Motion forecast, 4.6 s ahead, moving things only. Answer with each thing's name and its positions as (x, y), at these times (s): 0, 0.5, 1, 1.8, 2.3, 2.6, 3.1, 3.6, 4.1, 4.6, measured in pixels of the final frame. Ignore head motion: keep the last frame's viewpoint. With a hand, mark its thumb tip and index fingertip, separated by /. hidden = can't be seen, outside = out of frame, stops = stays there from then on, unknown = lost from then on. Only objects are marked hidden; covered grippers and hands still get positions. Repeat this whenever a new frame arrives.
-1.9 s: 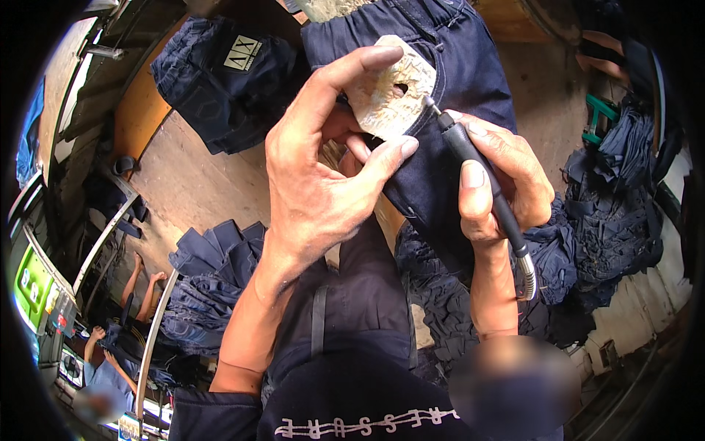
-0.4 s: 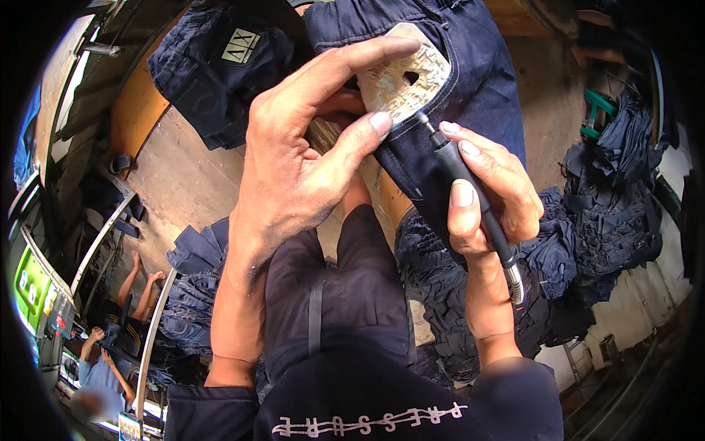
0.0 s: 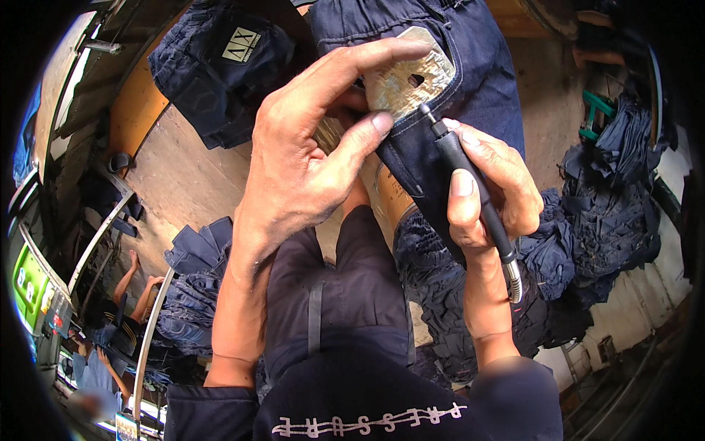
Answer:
small worn white plate with a hole: (411, 77) (408, 76) (407, 76) outside hidden hidden hidden hidden hidden hidden
black rotary tool handpiece: (471, 187) (474, 181) (472, 182) (522, 241) (506, 228) (486, 248) (483, 221) (471, 195) (524, 238) (482, 273)
dark denim shorts with white pocket logo: (471, 94) (471, 94) (471, 94) (471, 94) (465, 120) (476, 138) (452, 110) (415, 40) (426, 76) (420, 94)
left hand: (388, 119)/(404, 42) (392, 120)/(403, 40) (393, 123)/(403, 43) outside unknown
right hand: (457, 163)/(465, 133) (457, 159)/(469, 132) (458, 163)/(467, 134) (521, 219)/(520, 201) (500, 184)/(529, 185) (481, 207)/(514, 208) (465, 183)/(500, 175) (440, 160)/(465, 143) (521, 213)/(533, 187) (472, 250)/(477, 236)

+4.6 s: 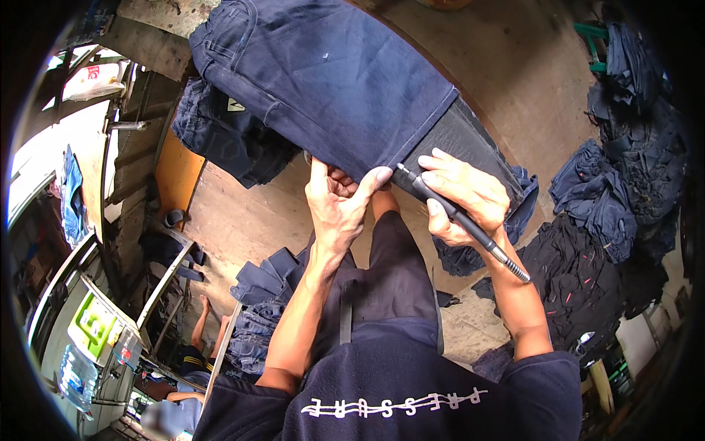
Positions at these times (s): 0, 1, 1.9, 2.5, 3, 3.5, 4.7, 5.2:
black rotary tool handpiece: (454, 214) (453, 216) (455, 208) (461, 199) (459, 202) (472, 195) (464, 198) (473, 189)
dark denim shorts with white pocket logo: (331, 83) (336, 92) (342, 104) stops
left hand: (382, 170)/(350, 138) (380, 170)/(349, 140) (375, 173)/(345, 141) (375, 175)/(344, 142) (375, 176)/(356, 155) (368, 141)/(364, 133) (366, 150)/(350, 130) (364, 146)/(364, 144)
right hand: (435, 193)/(430, 176) (433, 195)/(428, 178) (437, 186)/(433, 170) (449, 178)/(444, 153) (443, 180)/(439, 159) (458, 175)/(454, 152) (447, 182)/(443, 159) (461, 168)/(457, 143)

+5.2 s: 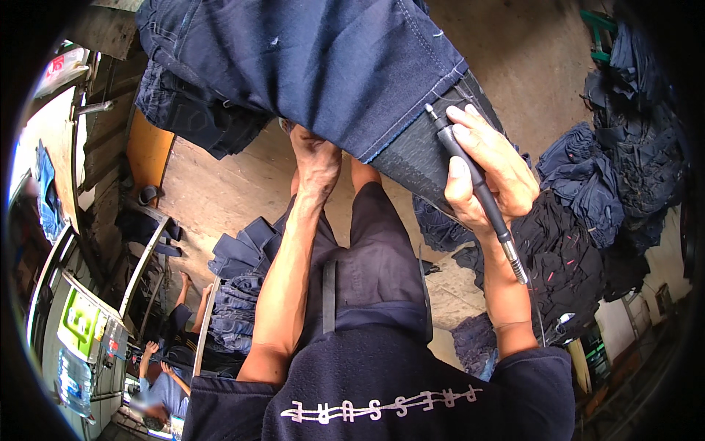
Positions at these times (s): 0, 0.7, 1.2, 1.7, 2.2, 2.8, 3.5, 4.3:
black rotary tool handpiece: (476, 182) (472, 186) (455, 200) (456, 197) (446, 197) (535, 158) (514, 160) (388, 117)
dark denim shorts with white pocket logo: (319, 64) (322, 67) (319, 68) (317, 64) (291, 20) (385, 66) (357, 47) (328, 12)
left hand: (341, 116)/(342, 114) (342, 116)/(342, 112) (347, 118)/(339, 103) (345, 115)/(344, 107) (209, 53)/(212, 47) (386, 59)/outside (317, 56)/outside (313, 63)/outside
right hand: (462, 154)/(461, 123) (459, 159)/(457, 128) (433, 178)/(429, 155) (437, 175)/(433, 154) (378, 175)/(423, 145) (530, 118)/(538, 124) (471, 87)/(466, 70) (357, 91)/(349, 60)

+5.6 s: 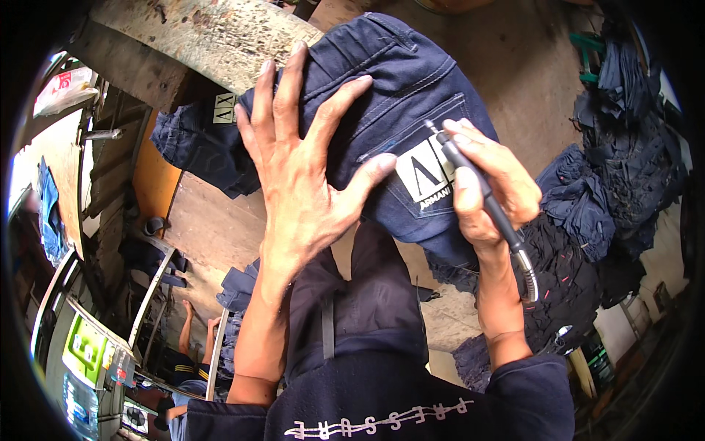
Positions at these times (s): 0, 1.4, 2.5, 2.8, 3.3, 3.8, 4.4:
black rotary tool handpiece: (480, 193) (490, 168) (482, 169) (478, 175) (531, 230) (505, 216) (581, 226)
dark denim shorts with white pocket logo: (397, 121) (399, 113) (396, 109) (396, 108) (410, 154) (405, 154) (521, 224)
left hand: (387, 155)/(362, 77) (383, 140)/(355, 68) unknown
right hand: (456, 162)/(454, 129) (472, 151)/(469, 116) (468, 146)/(466, 113) (469, 157)/(467, 122) (505, 200)/(533, 190) (499, 196)/(508, 186) (583, 206)/(590, 205)

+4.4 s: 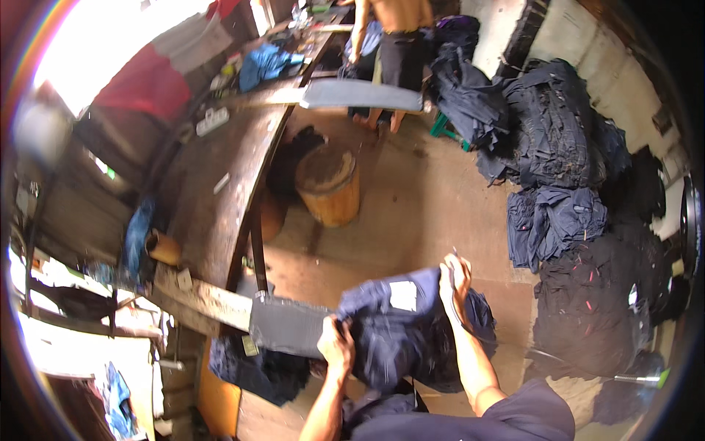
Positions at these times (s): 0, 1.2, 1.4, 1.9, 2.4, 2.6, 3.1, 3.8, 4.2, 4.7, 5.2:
black rotary tool handpiece: (455, 276) (294, 336) (293, 337) (290, 338) (290, 335) (290, 335) (289, 319) (289, 322) (289, 320) (289, 311) (289, 312)
dark denim shorts with white pocket logo: (394, 320) (276, 319) (274, 320) (275, 320) (273, 319) (272, 319) (275, 324) hidden hidden (272, 320) (274, 321)
left hand: (340, 322)/(332, 318) (282, 341)/(261, 313) stops
right hand: (441, 267)/(445, 260) (286, 335)/(278, 329) (286, 337)/(277, 332) (284, 337)/(276, 331) (284, 334)/(276, 328) (284, 334)/(276, 328) (283, 317)/(276, 311) (283, 321)/(277, 313) (282, 320)/(277, 312) (282, 311)/(277, 303) (283, 310)/(278, 302)

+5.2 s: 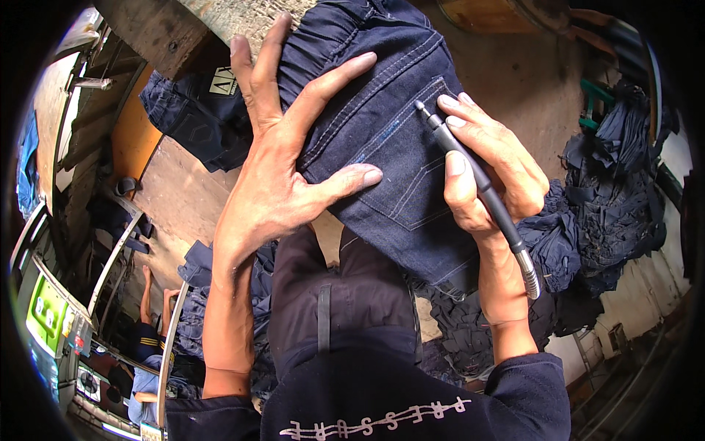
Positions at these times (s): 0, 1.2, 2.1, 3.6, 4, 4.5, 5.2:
black rotary tool handpiece: (475, 181) (540, 235) (486, 319) (408, 336) (446, 268) (469, 306) (363, 305)
dark denim shorts with white pocket logo: (391, 138) (428, 177) (472, 290) hidden hidden hidden hidden
dark denim shorts: hidden (451, 202) (451, 202) (451, 202) (422, 202) (425, 210) (384, 108)
left hand: (378, 187)/(364, 71) (379, 150)/(347, 46) (480, 300)/(484, 281) (224, 224)/(226, 202) (285, 256)/(299, 231) (481, 264)/(502, 252) (428, 52)/(468, 80)
right hand: (457, 151)/(456, 114) (537, 199)/(547, 181) (496, 299)/(504, 298) (430, 318)/(432, 312) (450, 255)/(464, 264) (470, 294)/(480, 299) (364, 287)/(380, 303)

